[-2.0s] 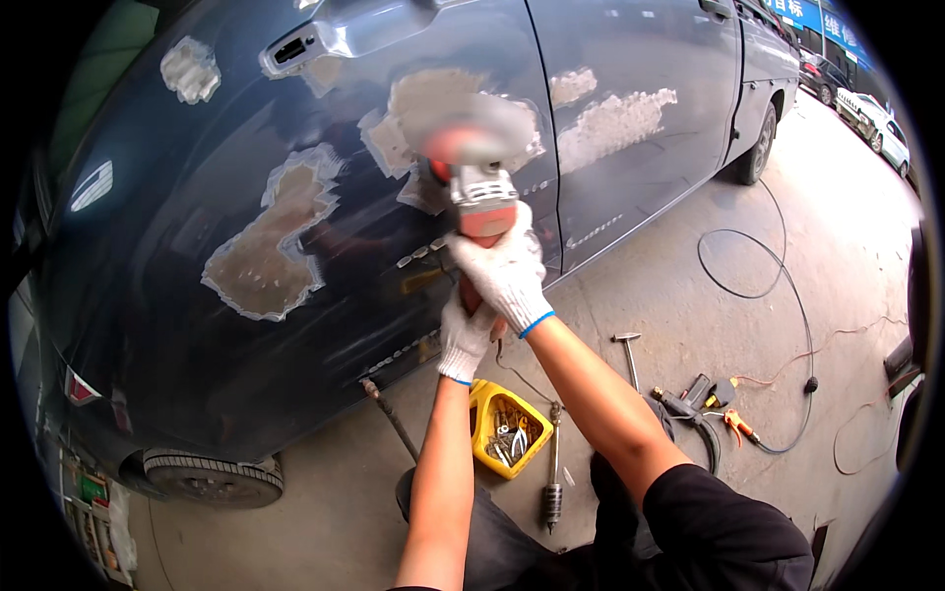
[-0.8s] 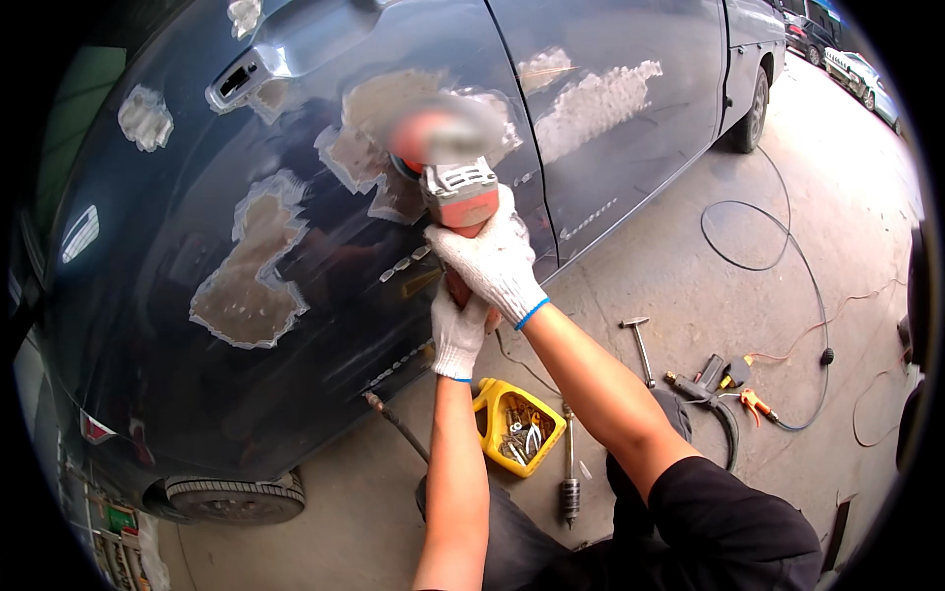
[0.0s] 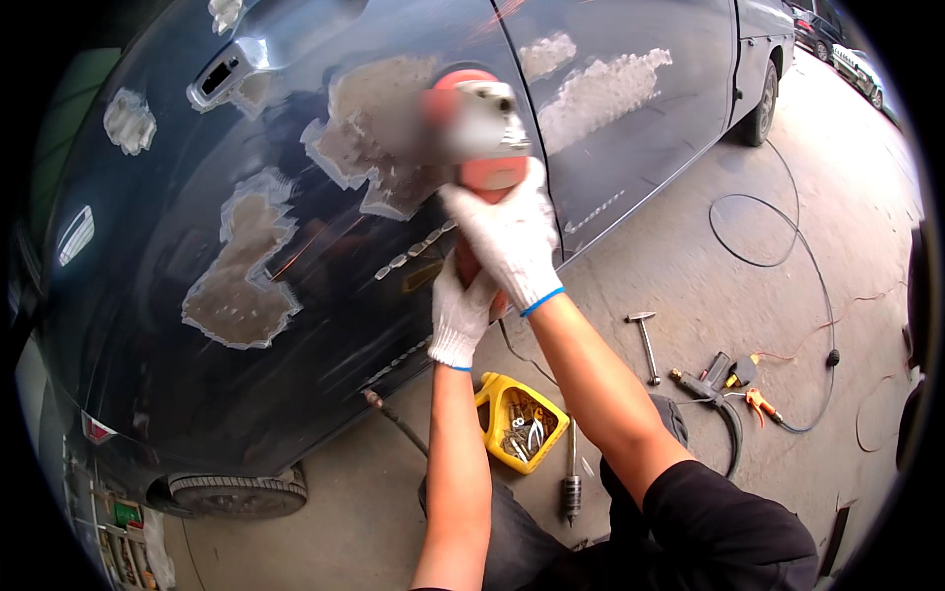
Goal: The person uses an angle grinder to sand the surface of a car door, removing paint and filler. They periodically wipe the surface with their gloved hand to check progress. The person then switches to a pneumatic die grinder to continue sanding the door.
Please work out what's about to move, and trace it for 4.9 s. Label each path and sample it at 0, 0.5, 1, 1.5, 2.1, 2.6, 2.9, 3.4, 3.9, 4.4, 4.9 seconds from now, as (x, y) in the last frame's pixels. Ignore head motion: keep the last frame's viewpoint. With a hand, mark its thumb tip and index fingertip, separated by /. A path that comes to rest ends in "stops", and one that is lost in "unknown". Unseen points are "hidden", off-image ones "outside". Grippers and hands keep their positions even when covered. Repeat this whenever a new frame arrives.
red angle grinder: (487, 165) (497, 140) (484, 148) (489, 172) (475, 203) (520, 218) (505, 214) (512, 231) (459, 254) (431, 235) (444, 234)
left hand: (490, 263)/(474, 246) (505, 238)/(482, 218) (490, 242)/(473, 227) (490, 265)/(469, 249) (489, 289)/(472, 270) (508, 302)/(484, 283) (515, 300)/(492, 283) (512, 314)/(485, 290) (492, 331)/(473, 308) (467, 319)/(445, 286) (474, 317)/(453, 291)
right hand: (442, 197)/(504, 165) (453, 160)/(517, 137) (447, 174)/(508, 148) (450, 194)/(507, 175) (446, 230)/(498, 200) (487, 236)/(532, 224) (475, 241)/(521, 216) (480, 253)/(525, 234) (441, 288)/(486, 245) (401, 277)/(450, 226) (411, 270)/(463, 228)

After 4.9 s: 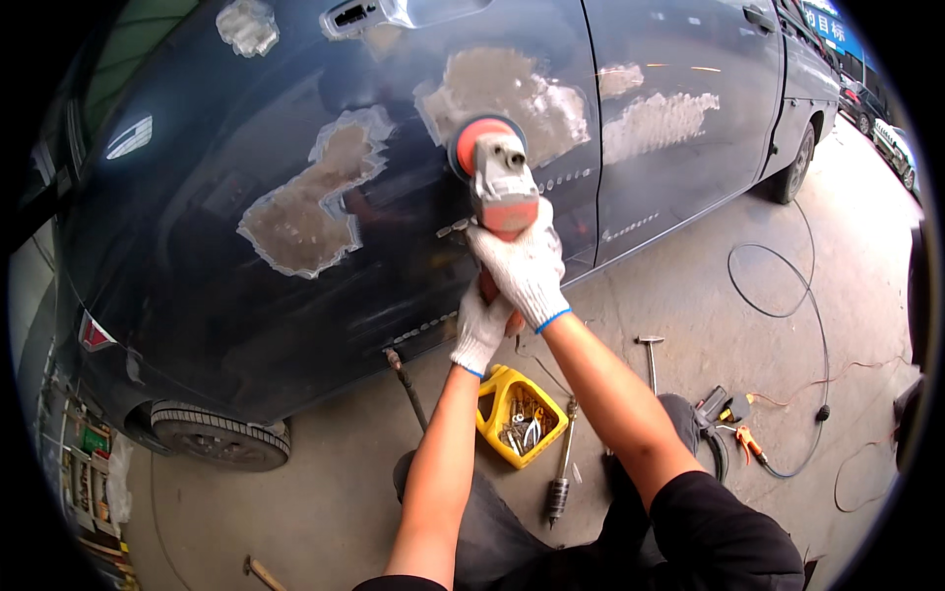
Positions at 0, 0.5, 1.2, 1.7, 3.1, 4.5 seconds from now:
red angle grinder: (505, 210) (504, 252) (515, 255) (558, 250) (783, 306) hidden
left hand: (517, 289)/(495, 268) (517, 328)/(499, 294) (526, 330)/(508, 299) (554, 325)/(529, 299) (564, 396)/(559, 392) (786, 379)/(789, 365)
right hand: (475, 230)/(525, 206) (479, 275)/(523, 245) (490, 272)/(534, 246) (529, 261)/(572, 247) (742, 276)/(726, 261) unknown

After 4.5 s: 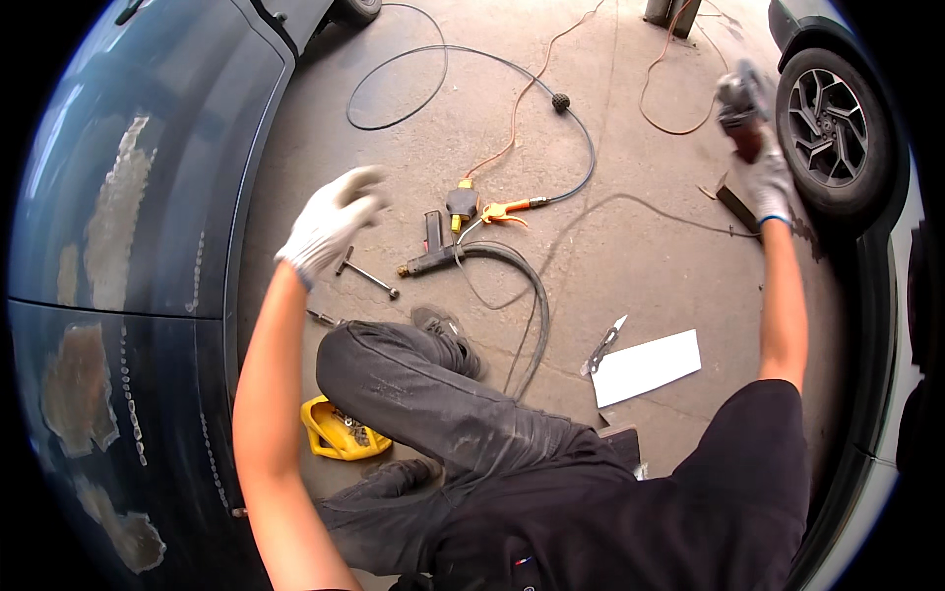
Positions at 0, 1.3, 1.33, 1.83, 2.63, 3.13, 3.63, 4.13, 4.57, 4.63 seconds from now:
red angle grinder: (746, 121) (610, 245) stops
orange air blow gun: (501, 211) (501, 211) (501, 211) (515, 202) (532, 207) stops
black and yellow power socket: (462, 202) (462, 202) (462, 202) (480, 193) (467, 189) stops
left hand: (376, 201)/(380, 177) (319, 446)/(316, 439) (321, 448)/(318, 442) (338, 466)/(336, 460) (312, 417)/(300, 403) (213, 441)/(178, 450) (84, 379)/(53, 391) (90, 380)/(56, 375) (68, 361)/(38, 374) (69, 345)/(38, 356)
right hand: (736, 148)/(754, 126) (472, 265)/(481, 246) (467, 258)/(478, 240) (480, 213)/(501, 202) (386, 248)/(394, 239) (295, 383)/(294, 362) (317, 407)/(314, 385) (321, 397)/(325, 374) (330, 421)/(329, 400) (328, 421)/(327, 401)

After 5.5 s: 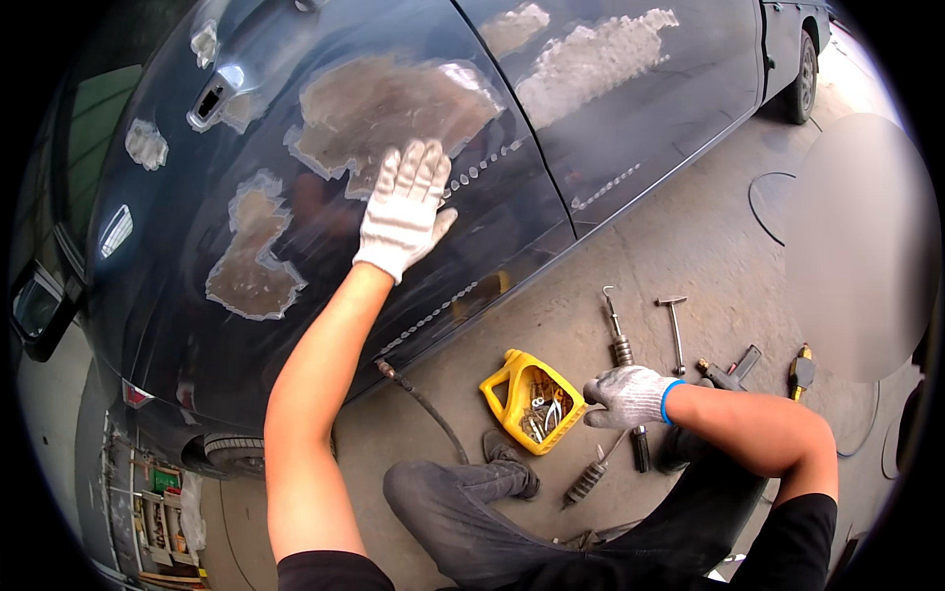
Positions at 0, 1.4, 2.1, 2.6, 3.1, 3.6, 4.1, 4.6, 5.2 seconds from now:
short slide hammer with ribbed weight: (595, 471) (595, 471) (595, 471) (614, 446) (597, 444) (581, 357) (378, 462) (173, 574) (114, 434)
black spot welding gun: (729, 374) (729, 374) (729, 374) (729, 374) (728, 377) (816, 414) (726, 519) (701, 578) outside
left hand: (452, 213)/(444, 153) (397, 94)/(354, 38) (450, 126)/(398, 73) (610, 452)/(603, 438) (602, 450)/(591, 458) (519, 285)/(514, 322) (297, 324)/(337, 382) (332, 326)/(381, 391) (403, 145)/(450, 189)
right hand: (591, 418)/(599, 398) (588, 410)/(597, 390) (598, 384)/(608, 367) (789, 383)/(794, 382) (733, 406)/(742, 395) (784, 448)/(797, 433) (740, 534)/(758, 493) (724, 547)/(748, 502) outside/(782, 526)

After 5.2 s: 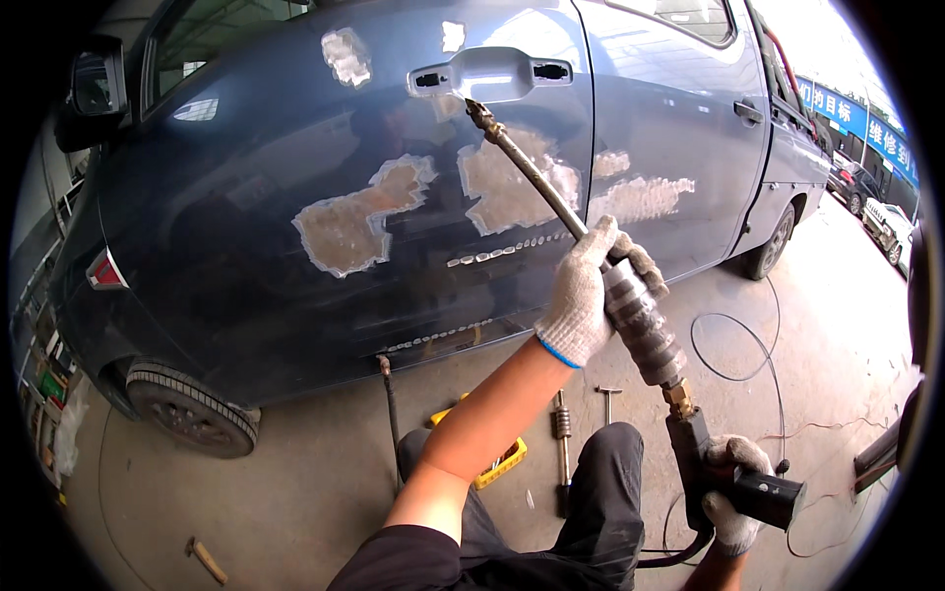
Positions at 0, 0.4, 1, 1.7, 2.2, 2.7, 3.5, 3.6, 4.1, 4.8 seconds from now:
short slide hammer with ribbed weight: (591, 251) (570, 229) (557, 225) (550, 224) (564, 234) (580, 242) (568, 245) stops
black spot welding gun: (709, 467) (702, 441) (678, 418) (694, 460) (705, 463) (702, 479) (689, 477) (691, 478) (706, 472) (700, 466)
left hand: (605, 219)/(618, 248) (584, 205)/(592, 229) (553, 194)/(585, 222) (544, 179)/(575, 211) (514, 172)/(548, 194) (583, 198)/(600, 214) (582, 217)/(585, 217) (577, 213)/(584, 216) (518, 185)/(549, 206) (565, 211)/(582, 220)
right hand: (709, 502)/(731, 446) (698, 486)/(718, 430) (713, 491)/(745, 422) (713, 494)/(746, 424) (708, 501)/(736, 439) (710, 506)/(739, 447) (701, 502)/(732, 439) (700, 499)/(730, 438) (697, 506)/(726, 452) (697, 499)/(725, 443)

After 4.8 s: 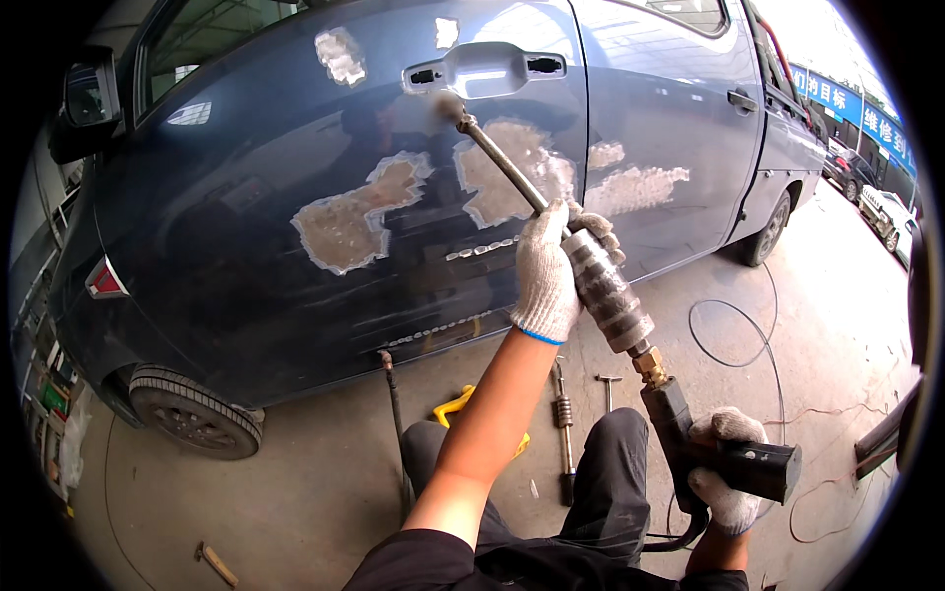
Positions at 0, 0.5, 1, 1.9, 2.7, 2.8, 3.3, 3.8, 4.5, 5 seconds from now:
short slide hammer with ribbed weight: (558, 230) (554, 224) (548, 238) (557, 235) (556, 234) (550, 237) (570, 269) (556, 237) (550, 237) (548, 234)
black spot welding gun: (691, 440) (689, 440) (687, 451) (686, 443) (685, 444) (684, 451) (694, 464) (686, 437) (682, 437) (685, 450)
left hand: (559, 203)/(576, 211) (546, 191)/(566, 203) (496, 175)/(524, 206) (559, 205)/(571, 208) (524, 175)/(554, 193) (504, 172)/(534, 199) (576, 243)/(582, 246) (562, 211)/(569, 213) (552, 203)/(567, 218) (522, 190)/(549, 206)
right hand: (697, 481)/(723, 426) (693, 481)/(720, 424) (689, 492)/(714, 443) (693, 483)/(715, 433) (694, 484)/(717, 438) (697, 489)/(718, 443) (704, 496)/(723, 454) (695, 472)/(715, 430) (690, 474)/(711, 423) (693, 482)/(712, 436)

